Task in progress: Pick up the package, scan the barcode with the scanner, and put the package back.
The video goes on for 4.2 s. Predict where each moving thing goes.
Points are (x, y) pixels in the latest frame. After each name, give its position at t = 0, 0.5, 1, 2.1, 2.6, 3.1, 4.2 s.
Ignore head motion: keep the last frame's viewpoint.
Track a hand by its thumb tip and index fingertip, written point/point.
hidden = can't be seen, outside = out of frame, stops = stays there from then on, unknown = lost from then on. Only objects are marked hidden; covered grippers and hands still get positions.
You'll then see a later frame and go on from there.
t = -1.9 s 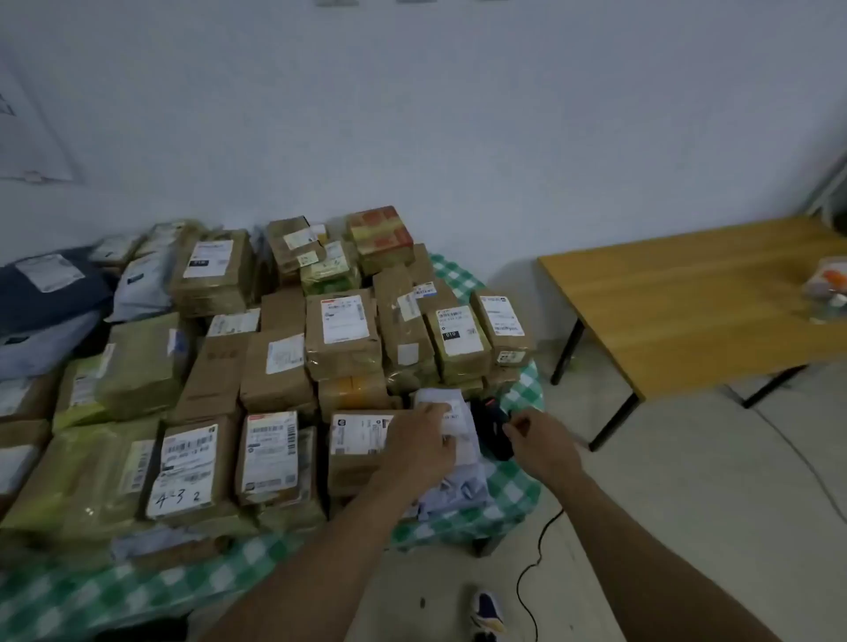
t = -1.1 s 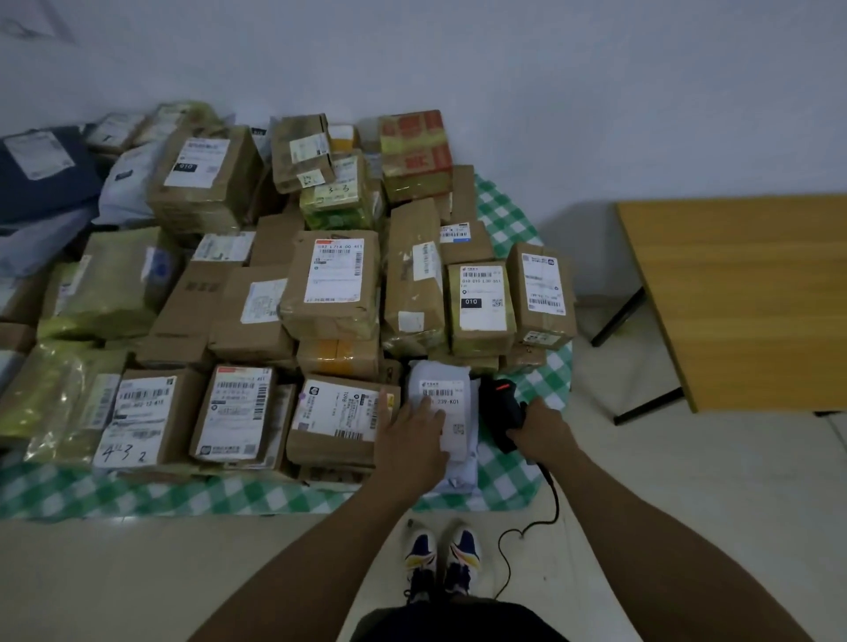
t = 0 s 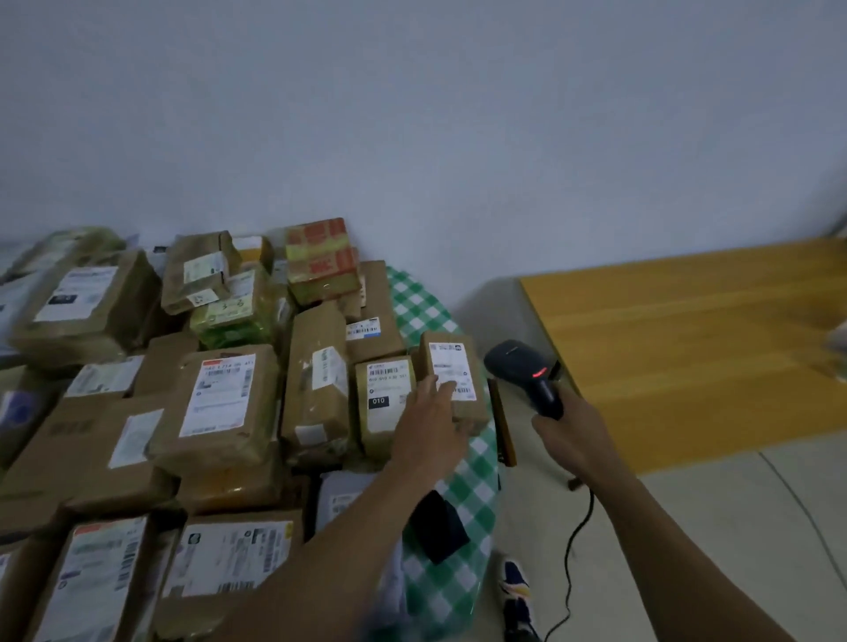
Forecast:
black barcode scanner: (528, 373) (528, 342) (503, 346) (516, 289) (512, 300) (520, 302) (494, 293)
small brown box with white label: (453, 377) (459, 372) (473, 370) (420, 263) (418, 270) (422, 268) (433, 287)
left hand: (467, 416)/(453, 377) (483, 395)/(427, 352) (496, 383)/(441, 367) (446, 300)/(390, 258) (440, 312)/(384, 273) (441, 307)/(387, 265) (449, 315)/(424, 299)
right hand: (542, 426)/(536, 414) (531, 364)/(540, 369) (498, 367)/(496, 366) (506, 309)/(503, 299) (501, 315)/(492, 303) (510, 317)/(503, 308) (484, 305)/(487, 298)

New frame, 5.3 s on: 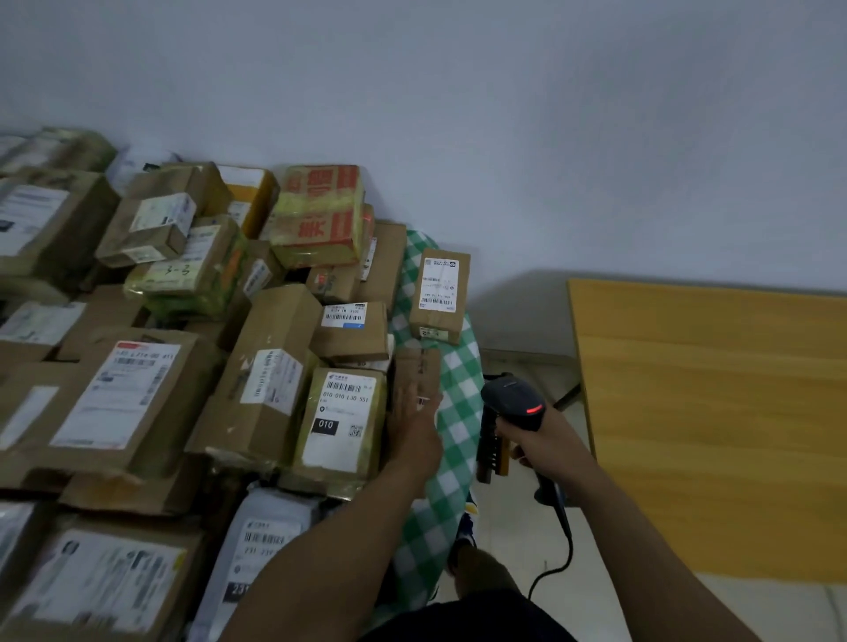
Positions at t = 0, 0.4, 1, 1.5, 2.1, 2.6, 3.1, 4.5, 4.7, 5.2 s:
black barcode scanner: (517, 406) (534, 435) (497, 450) (550, 418) (547, 394) (537, 402) (542, 404) (478, 424) (460, 437) (448, 437)
long narrow box with barcode label: (416, 404) (442, 430) (439, 437) (487, 404) (483, 355) (475, 362) (486, 398) (448, 554) stops
yellow-taped box labelled 010: (341, 425) (341, 425) (341, 425) (341, 425) (341, 425) (341, 425) (341, 425) (341, 425) (344, 430) (364, 436)
left hand: (429, 435)/(437, 387) (462, 463)/(425, 422) (459, 470)/(438, 436) (483, 434)/(461, 386) (471, 379)/(459, 321) (460, 377)/(454, 318) (474, 422)/(468, 374) (368, 431)/(343, 393) (372, 447)/(324, 399) (400, 470)/(343, 420)
right hand: (499, 418)/(502, 413) (516, 449)/(517, 445) (478, 460)/(476, 443) (528, 431)/(529, 410) (543, 417)/(547, 377) (534, 425)/(536, 392) (534, 424)/(545, 392) (465, 444)/(471, 423) (450, 456)/(453, 435) (432, 458)/(433, 445)

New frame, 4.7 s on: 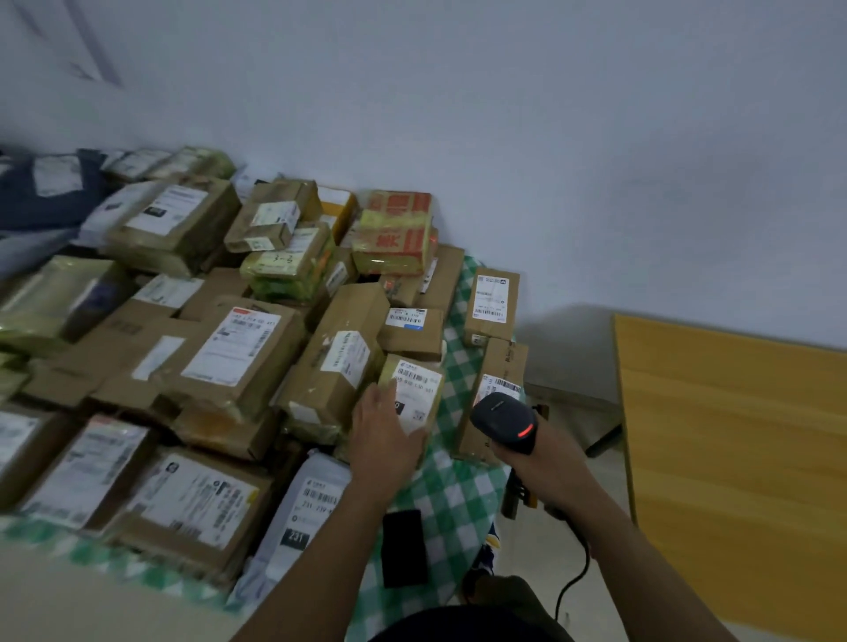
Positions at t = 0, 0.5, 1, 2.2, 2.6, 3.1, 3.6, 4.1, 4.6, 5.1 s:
black barcode scanner: (507, 425) (498, 421) (532, 380) (566, 448) (587, 470) (566, 489) (566, 487) (575, 479) (565, 449) (566, 456)
long narrow box with barcode label: (495, 390) (495, 390) (495, 390) (495, 390) (495, 390) (495, 390) (495, 390) (495, 390) (496, 389) (498, 435)
yellow-taped box labelled 010: (409, 400) (426, 406) (472, 381) (474, 402) (481, 412) (485, 540) (487, 503) (477, 518) (477, 518) (476, 503)
left hand: (426, 426)/(388, 379) (450, 448)/(402, 401) (480, 426)/(443, 371) (480, 443)/(423, 371) (487, 454)/(426, 379) (482, 586)/(465, 509) (464, 537)/(455, 472) (506, 459)/(493, 416) (506, 461)/(499, 445) (503, 500)/(478, 430)
right hand: (497, 441)/(501, 423) (481, 439)/(484, 426) (505, 392)/(512, 366) (535, 458)/(530, 457) (553, 479)/(549, 463) (539, 499)/(537, 489) (541, 495)/(542, 488) (547, 482)/(551, 477) (543, 458)/(544, 452) (544, 464)/(546, 462)

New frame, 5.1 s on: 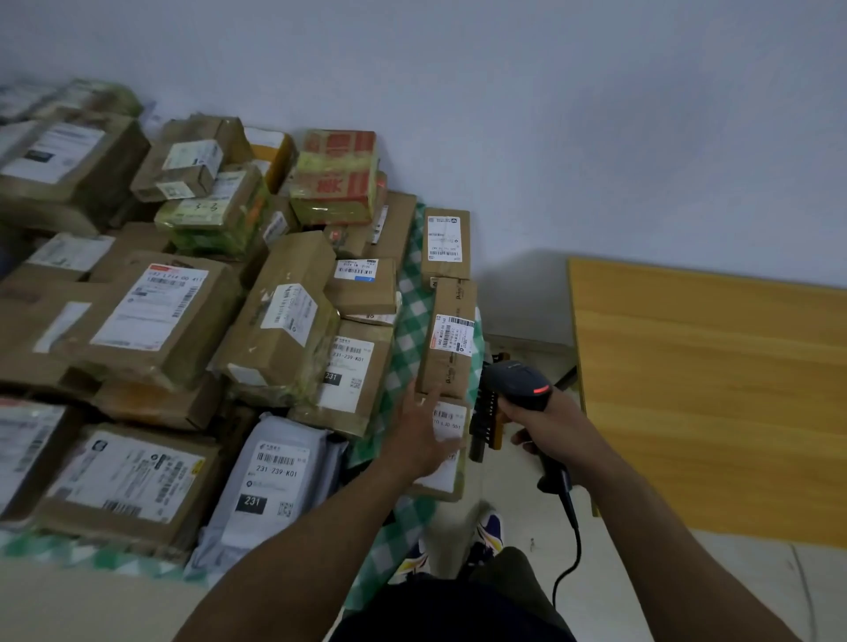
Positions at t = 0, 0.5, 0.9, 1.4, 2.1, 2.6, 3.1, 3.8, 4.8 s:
black barcode scanner: (521, 392) (479, 370) (432, 358) (481, 285) (522, 275) (477, 320) (479, 322) (526, 348) (445, 348)
long brown box with folded label: (278, 312) (278, 312) (278, 307) (371, 279) (423, 308) (386, 274) (376, 290) (445, 330) (409, 393)
left hand: (464, 441)/(437, 377) (366, 347)/(349, 319) (295, 348)/(274, 309) (369, 333)/(349, 284) (394, 327)/(391, 284) (372, 294)/(360, 259) (375, 302)/(362, 265) (453, 344)/(433, 320) (315, 344)/(270, 321)
right hand: (501, 402)/(502, 400) (460, 388)/(458, 374) (413, 375)/(412, 351) (451, 303)/(454, 280) (486, 295)/(507, 239) (453, 346)/(459, 322) (456, 351)/(462, 312) (505, 363)/(510, 351) (429, 367)/(427, 341)

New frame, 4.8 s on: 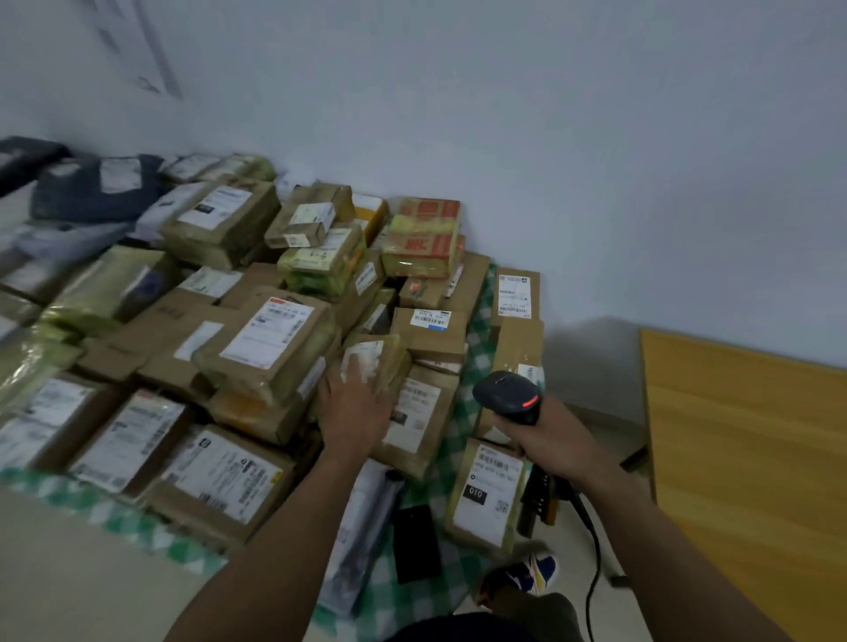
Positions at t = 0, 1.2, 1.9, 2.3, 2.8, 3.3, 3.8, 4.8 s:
black barcode scanner: (511, 401) (507, 379) (575, 339) (583, 339) (548, 356) (534, 349) (533, 345) (580, 300)
tape-wrapped box with torn label: (364, 373) (420, 356) (492, 338) (480, 325) (450, 310) (442, 315) (445, 311) (532, 246)
left hand: (389, 382)/(353, 356) (424, 379)/(405, 355) (496, 387)/(447, 312) (485, 375)/(433, 300) (475, 358)/(408, 291) (473, 355)/(404, 295) (470, 355)/(406, 297) (514, 281)/(507, 266)
right hand: (494, 417)/(494, 392) (485, 391)/(487, 370) (531, 371)/(543, 335) (547, 349)/(559, 328) (524, 369)/(527, 360) (506, 366)/(514, 344) (507, 362)/(514, 333) (560, 312)/(565, 310)

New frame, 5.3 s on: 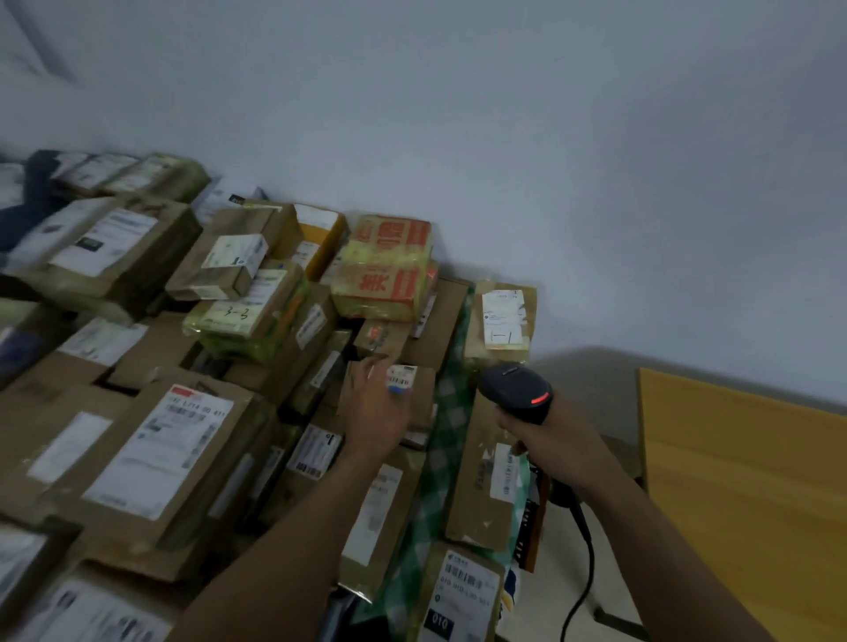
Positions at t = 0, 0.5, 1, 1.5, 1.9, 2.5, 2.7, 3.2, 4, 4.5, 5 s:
black barcode scanner: (519, 396) (489, 410) (490, 418) (496, 472) (513, 490) (586, 390) (583, 368) (574, 371) (480, 495) (474, 489) (471, 480)
small box with blue-marked label: (393, 392) (396, 401) (400, 378) (433, 380) (441, 385) (483, 325) (496, 308) (503, 314) stops
flat brown box labelled 231: (375, 518) (375, 518) (375, 518) (375, 518) (375, 518) (375, 518) (375, 518) (375, 518) (367, 510) (375, 513) (389, 468)
left hand: (407, 386)/(394, 360) (395, 435)/(354, 359) (380, 419)/(341, 371) (425, 428)/(387, 382) (433, 433)/(391, 383) (466, 362)/(437, 336) (494, 326)/(458, 312) (492, 342)/(465, 331) (389, 539)/(328, 472) (374, 521)/(344, 468) (381, 488)/(349, 444)
right hand: (498, 410)/(501, 405) (466, 429)/(471, 401) (463, 437)/(467, 408) (464, 486)/(466, 466) (478, 505)/(484, 468) (557, 405)/(559, 396) (559, 383)/(561, 374) (551, 387)/(552, 383) (457, 515)/(457, 495) (453, 509)/(453, 488) (439, 496)/(448, 459)

